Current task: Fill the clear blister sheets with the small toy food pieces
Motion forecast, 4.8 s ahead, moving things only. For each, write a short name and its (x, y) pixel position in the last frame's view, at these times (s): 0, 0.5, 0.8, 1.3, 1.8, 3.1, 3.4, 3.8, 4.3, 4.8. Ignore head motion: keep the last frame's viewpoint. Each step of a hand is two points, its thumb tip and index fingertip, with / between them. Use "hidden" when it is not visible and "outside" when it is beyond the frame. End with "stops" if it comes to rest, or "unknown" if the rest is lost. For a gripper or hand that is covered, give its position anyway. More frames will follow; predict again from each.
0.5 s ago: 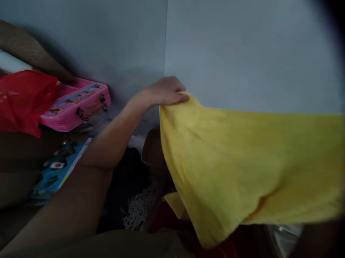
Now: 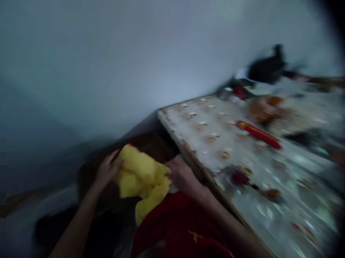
yellow cloth: (144, 178) (133, 173) (133, 173) (133, 173) (133, 173) (133, 173) (133, 173) (131, 172) (131, 180) outside
small red bottle with black cap: (241, 178) (241, 178) (241, 178) (264, 168) hidden hidden hidden hidden hidden hidden
small brown jar with blue label: (273, 195) (273, 195) (273, 195) (328, 210) hidden hidden hidden hidden hidden hidden
left hand: (115, 159)/(113, 150) (195, 156)/(204, 154) (233, 171)/(237, 171) (276, 180)/(271, 174) outside outside (210, 186)/(214, 182) (111, 182)/(109, 185) (128, 171)/(136, 164) outside
right hand: (167, 169)/(163, 164) (266, 195)/(257, 187) (296, 195)/(296, 184) (336, 206)/(327, 200) outside unknown

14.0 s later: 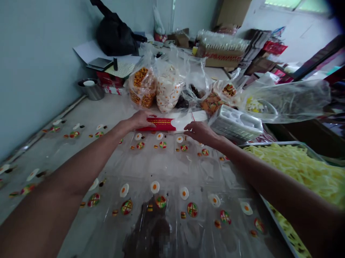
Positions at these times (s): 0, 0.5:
left hand: (154, 126)/(156, 118) (172, 122)/(175, 114)
right hand: (186, 132)/(185, 131) (233, 139)/(231, 141)

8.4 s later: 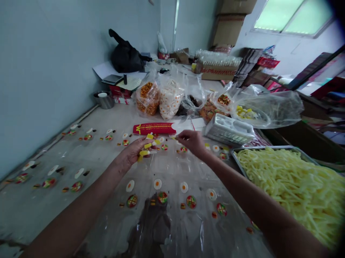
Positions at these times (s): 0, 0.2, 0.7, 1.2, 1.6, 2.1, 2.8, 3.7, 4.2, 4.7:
handful of yellow and white toy bottles: (148, 145) (148, 146) (143, 154) (114, 155) (117, 157) (100, 159) (79, 162) (68, 162) (54, 162) hidden
left hand: (156, 141)/(156, 140) (155, 142)/(157, 140) (148, 148)/(148, 145) (121, 147)/(126, 144) (125, 149)/(127, 145) (105, 151)/(111, 148) (86, 150)/(93, 148) (72, 152)/(80, 147) (50, 151)/(51, 151) unknown
right hand: (176, 138)/(176, 139) (173, 149)/(171, 152) (158, 141)/(163, 143) (151, 140)/(156, 141) (128, 145)/(131, 146) (135, 144)/(132, 145) (111, 133)/(118, 131) (88, 130)/(91, 129) (78, 140)/(84, 141) (51, 127)/(59, 123)

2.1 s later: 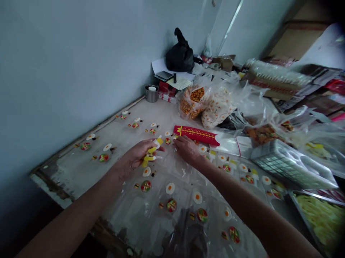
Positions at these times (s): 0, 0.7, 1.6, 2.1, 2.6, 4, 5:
handful of yellow and white toy bottles: (152, 152) (134, 148) (124, 145) (113, 141) hidden (12, 170) (74, 163)
left hand: (159, 146)/(161, 144) (142, 139)/(146, 139) (129, 136)/(136, 134) (112, 130)/(113, 130) unknown
right hand: (177, 145)/(174, 145) (160, 128)/(166, 128) (143, 119)/(145, 119) (133, 126)/(135, 128) (124, 111)/(128, 108) (91, 138)/(95, 137) (79, 148)/(90, 148)

